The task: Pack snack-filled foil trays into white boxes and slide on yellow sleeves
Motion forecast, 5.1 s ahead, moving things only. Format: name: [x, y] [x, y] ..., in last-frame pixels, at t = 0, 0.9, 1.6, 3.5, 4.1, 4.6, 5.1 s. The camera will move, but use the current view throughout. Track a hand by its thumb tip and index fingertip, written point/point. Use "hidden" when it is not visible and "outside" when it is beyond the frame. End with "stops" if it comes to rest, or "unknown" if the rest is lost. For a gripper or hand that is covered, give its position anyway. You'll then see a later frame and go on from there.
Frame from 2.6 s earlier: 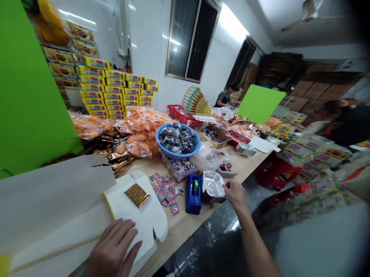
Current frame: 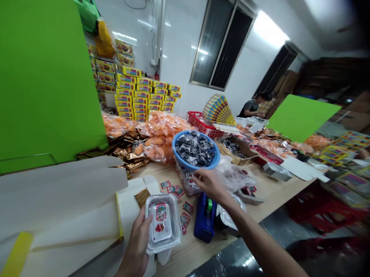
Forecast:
foil tray: [162, 222] [159, 217] [84, 234] [101, 225] stops
gold foil packet: [142, 197] hidden [134, 209] hidden hidden [68, 229] [68, 229]
small red and blue sachet: [161, 210] [150, 212] [54, 236] hidden hidden hidden hidden
white and red sachet: [161, 228] [151, 236] hidden hidden hidden hidden hidden
black item in clear wrapper: hidden [151, 226] [52, 254] hidden hidden hidden hidden
orange chicken-shaped piece in clear wrapper: hidden hidden hidden hidden [121, 138] [101, 109] [86, 82]
left hand: [156, 212]/[152, 201] [141, 212]/[143, 201] [39, 250]/[46, 225] unknown
right hand: [192, 178]/[193, 178] [166, 206]/[164, 201] [135, 202]/[140, 199] [120, 141]/[118, 144] [118, 131]/[116, 135] [103, 96]/[104, 101] [109, 67]/[85, 63]

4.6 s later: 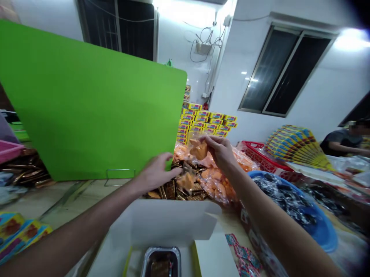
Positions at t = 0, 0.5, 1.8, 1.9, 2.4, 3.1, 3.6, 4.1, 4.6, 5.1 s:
foil tray: [162, 263] [162, 263] [156, 273] [155, 271] [161, 275] [159, 275] outside outside outside outside
orange chicken-shaped piece in clear wrapper: [198, 148] [244, 147] [153, 261] [153, 256] [163, 270] [160, 271] outside [146, 269] [157, 276] [152, 271]
small orange piece in clear wrapper: hidden hidden hidden hidden [221, 199] [189, 259] outside outside [183, 272] outside
left hand: [179, 169]/[173, 163] [176, 145]/[174, 151] outside outside outside outside/[171, 276] outside/[153, 259] outside/[143, 275] outside outside
right hand: [205, 138]/[201, 141] [275, 136]/[266, 138] [220, 255]/[212, 249] [227, 222]/[224, 214] [221, 200]/[220, 198] outside/[185, 274] outside [152, 267]/[153, 264] [193, 262]/[189, 260] [180, 271]/[178, 267]

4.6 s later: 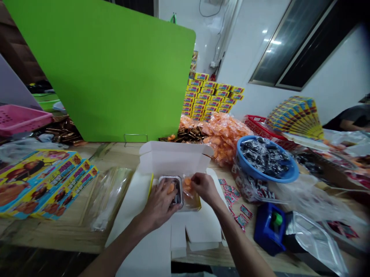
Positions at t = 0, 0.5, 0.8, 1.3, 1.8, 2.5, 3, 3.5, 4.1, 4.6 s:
small orange piece in clear wrapper: [187, 185] [186, 192] [187, 194] [187, 193] hidden hidden hidden hidden hidden hidden
yellow printed box with white inside: [175, 181] [175, 181] [175, 181] [174, 184] [177, 198] [178, 182] [177, 183] [176, 183] stops
left hand: [178, 204]/[179, 193] [177, 203]/[178, 191] [177, 202]/[178, 191] [149, 161]/[143, 159] [156, 217]/[155, 188] [164, 189]/[163, 174] [162, 188]/[162, 175] [161, 187]/[160, 173] [150, 167]/[153, 170] [152, 174]/[157, 173]
right hand: [194, 182]/[191, 182] [186, 188]/[184, 187] [186, 193]/[184, 191] [203, 163]/[206, 170] [195, 206]/[193, 187] [197, 188]/[192, 174] [205, 165]/[201, 165] unknown

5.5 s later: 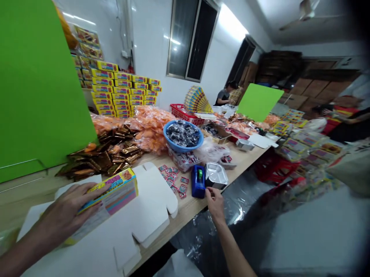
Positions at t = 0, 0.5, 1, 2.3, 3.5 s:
yellow printed box with white inside: [107, 202] [108, 199] [110, 198] outside hidden
strip of clear tape: hidden [201, 183] [187, 201] hidden hidden
yellow printed box with white inside: [119, 227] [119, 227] [119, 227] [119, 227] [129, 220]
left hand: [96, 200]/[109, 191] [98, 202]/[111, 191] [100, 205]/[111, 191] outside outside
right hand: [208, 188]/[205, 190] [197, 190]/[195, 191] [187, 198]/[186, 202] unknown

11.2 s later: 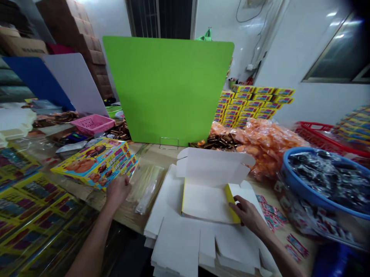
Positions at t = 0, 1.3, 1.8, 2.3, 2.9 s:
yellow printed box with white inside: [211, 192] [206, 186] stops
wooden stick in clear wrapper: [133, 174] [212, 186] [211, 191] [229, 195] [229, 195]
left hand: [130, 184]/[132, 185] [168, 186]/[171, 183] unknown
right hand: [230, 202]/[231, 205] [230, 200]/[226, 202] [217, 203]/[217, 202] outside outside

